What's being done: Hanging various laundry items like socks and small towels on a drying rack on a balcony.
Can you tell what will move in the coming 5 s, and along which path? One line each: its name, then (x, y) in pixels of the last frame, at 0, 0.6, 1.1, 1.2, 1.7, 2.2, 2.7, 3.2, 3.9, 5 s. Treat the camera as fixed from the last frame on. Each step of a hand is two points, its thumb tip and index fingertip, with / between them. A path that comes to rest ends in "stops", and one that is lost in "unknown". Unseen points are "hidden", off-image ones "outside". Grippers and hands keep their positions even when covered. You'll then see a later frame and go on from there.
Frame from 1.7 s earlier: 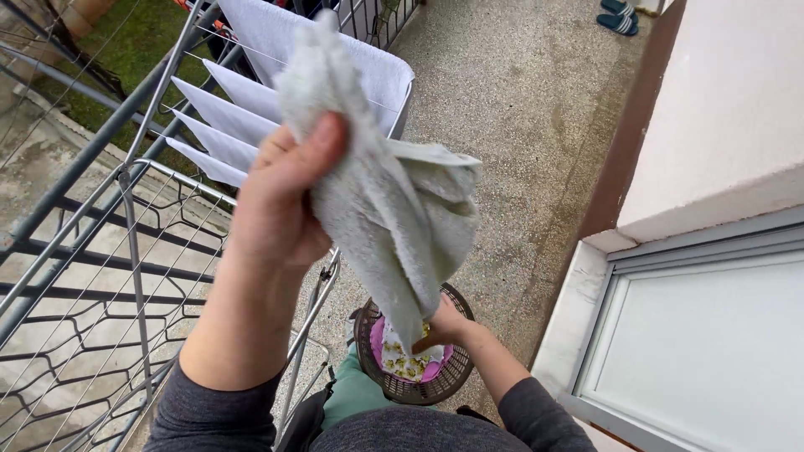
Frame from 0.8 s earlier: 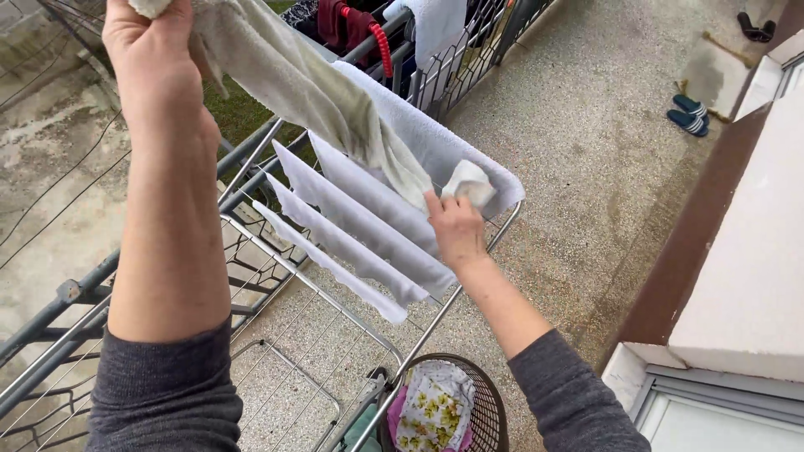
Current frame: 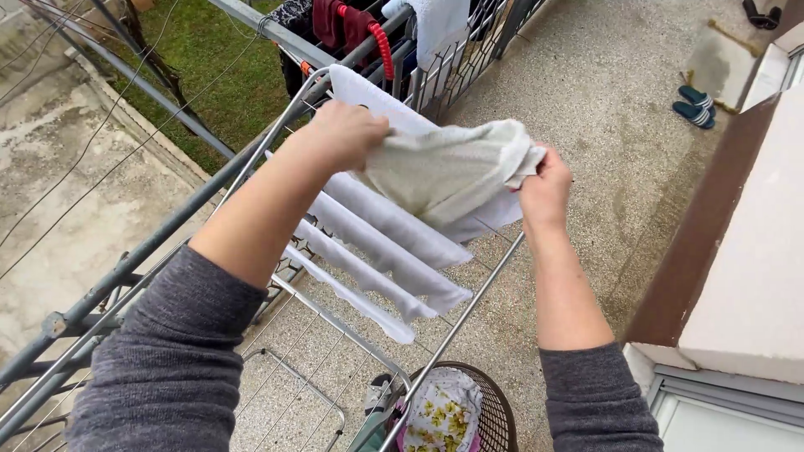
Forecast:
pale green towel: (442, 166) (435, 109) (416, 114) (411, 121) (409, 137) (415, 143) outside stops
yellow floral cloth: (437, 423) (437, 423) (437, 423) (437, 423) (437, 423) (437, 423) (437, 423) (437, 423) (437, 423) outside
left hand: (362, 163)/(383, 129) (294, 73)/(293, 44) (353, 127)/(355, 118) (359, 133)/(359, 122) (311, 110)/(331, 110) (306, 114)/(329, 112) (336, 232)/(336, 214) (398, 442)/(400, 429) outside outside
right hand: (519, 170)/(519, 147) (536, 189)/(530, 183) (476, 199)/(475, 197) (481, 192)/(476, 198) (471, 224)/(483, 211) (482, 225)/(489, 213) (527, 290)/(526, 276) outside outside outside

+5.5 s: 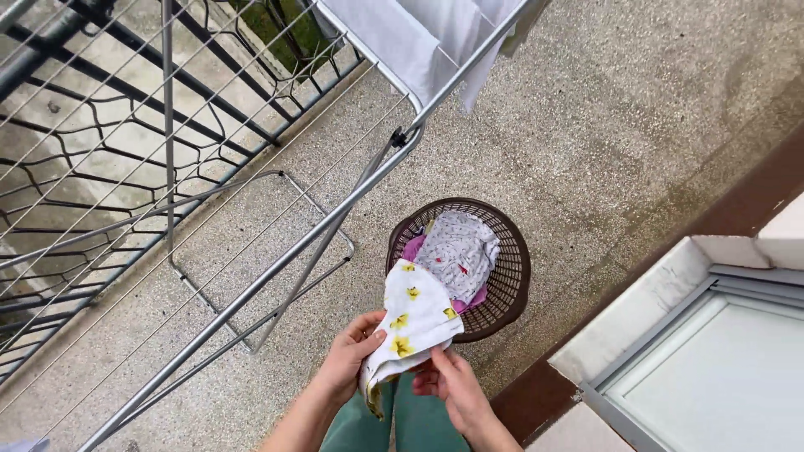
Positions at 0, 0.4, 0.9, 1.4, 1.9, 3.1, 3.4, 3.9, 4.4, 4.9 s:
yellow floral cloth: (408, 324) (384, 340) (365, 371) (348, 431) (331, 327) (23, 340) (92, 246) (138, 253) (193, 168) (237, 166)
left hand: (385, 336)/(386, 318) (357, 372)/(358, 346) outside/(299, 419) outside outside unknown
right hand: (433, 348)/(422, 350) (441, 362)/(433, 330) outside outside (507, 335)/(505, 312) (303, 188)/(291, 159) (231, 62)/(227, 73) (245, 189)/(270, 196) outside outside

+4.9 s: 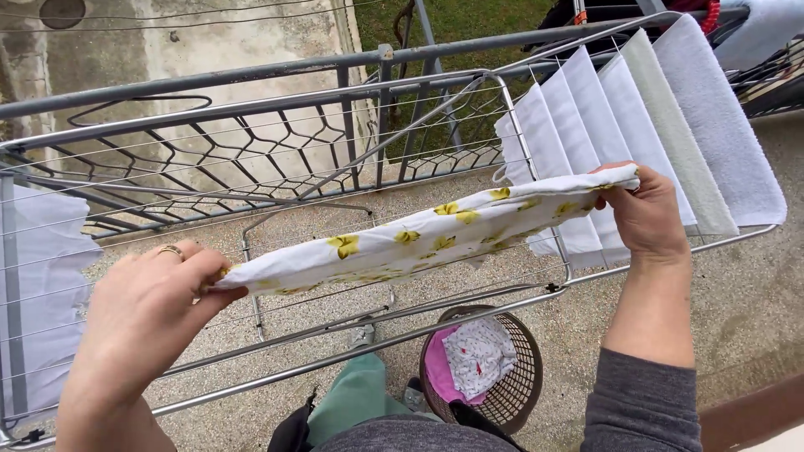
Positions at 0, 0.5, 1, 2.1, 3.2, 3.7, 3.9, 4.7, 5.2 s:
yellow floral cloth: (427, 236) (414, 188) (426, 225) (418, 246) (392, 221) stops
white patterned shirt with red trim: (479, 357) (479, 357) (479, 357) (479, 357) (479, 357) (479, 357) (480, 350) (511, 350) (459, 412)
left hand: (237, 290)/(210, 288) (268, 184)/(268, 169) (346, 254)/(345, 248) (337, 267)/(333, 252) (481, 369)/(483, 356) (485, 383)/(493, 375) (465, 380)/(469, 374) (449, 378)/(450, 376) (464, 370)/(475, 385)
right hand: (598, 181)/(598, 177) (583, 129)/(583, 122) (502, 214)/(521, 212) (514, 211)/(514, 206) (580, 385)/(576, 378) (498, 390)/(492, 387) (489, 383)/(488, 377) (536, 356)/(517, 346) (474, 451)/(464, 447)

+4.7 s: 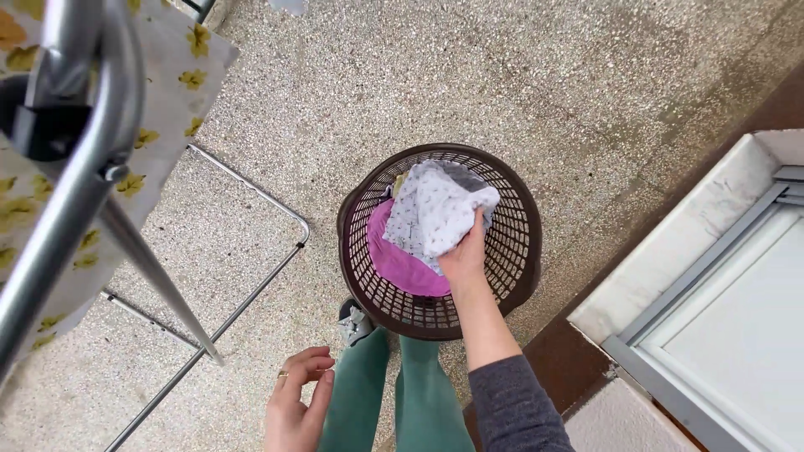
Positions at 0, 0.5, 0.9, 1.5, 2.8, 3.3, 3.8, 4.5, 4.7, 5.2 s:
white patterned shirt with red trim: (450, 211) outside outside outside hidden hidden hidden hidden hidden hidden
left hand: (327, 375)/(333, 366) (289, 402)/(358, 377) outside unknown
right hand: (482, 204)/(455, 198) outside outside outside unknown

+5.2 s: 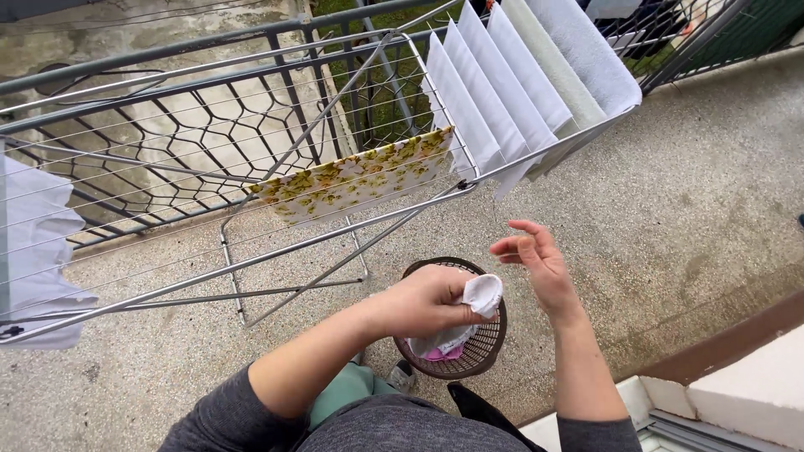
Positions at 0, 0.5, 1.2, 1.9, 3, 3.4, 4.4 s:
white patterned shirt with red trim: (465, 311) (212, 254) (119, 194) (183, 208) (194, 179) (135, 103) (218, 213)
left hand: (492, 317)/(478, 309) outside outside (83, 105)/(78, 123) outside outside (55, 199)/(72, 204)
right hand: (525, 238)/(511, 221) (398, 321)/(389, 310) (245, 193)/(239, 181) (174, 207)/(175, 210) (269, 104)/(269, 99) (217, 14)/(220, 10) (274, 153)/(284, 155)

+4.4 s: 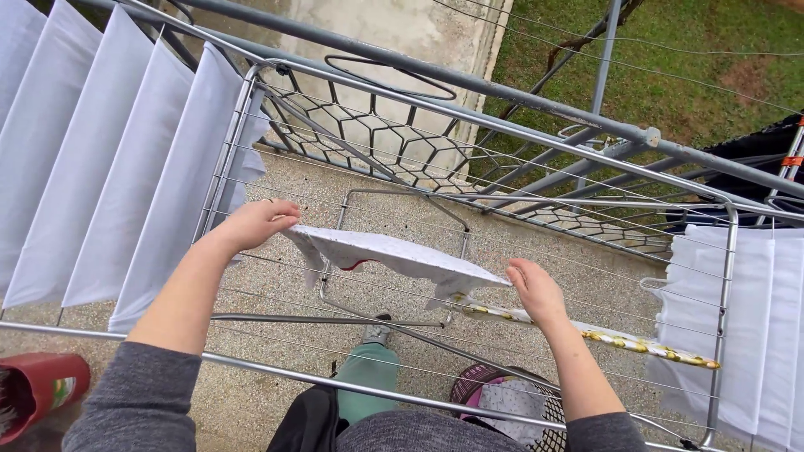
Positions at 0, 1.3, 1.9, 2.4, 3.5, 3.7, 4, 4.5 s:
white patterned shirt with red trim: (396, 257) (422, 255) (369, 249) (361, 242) (463, 320) stops
left hand: (291, 219)/(297, 219) (296, 228)/(290, 230) (229, 198)/(219, 207) (227, 190)/(210, 200) outside outside outside (481, 426)/(483, 424)
right hand: (509, 269)/(509, 262) (542, 261)/(548, 267) (500, 261)/(509, 254) (501, 265)/(507, 275) outside outside outside (512, 431)/(510, 436)

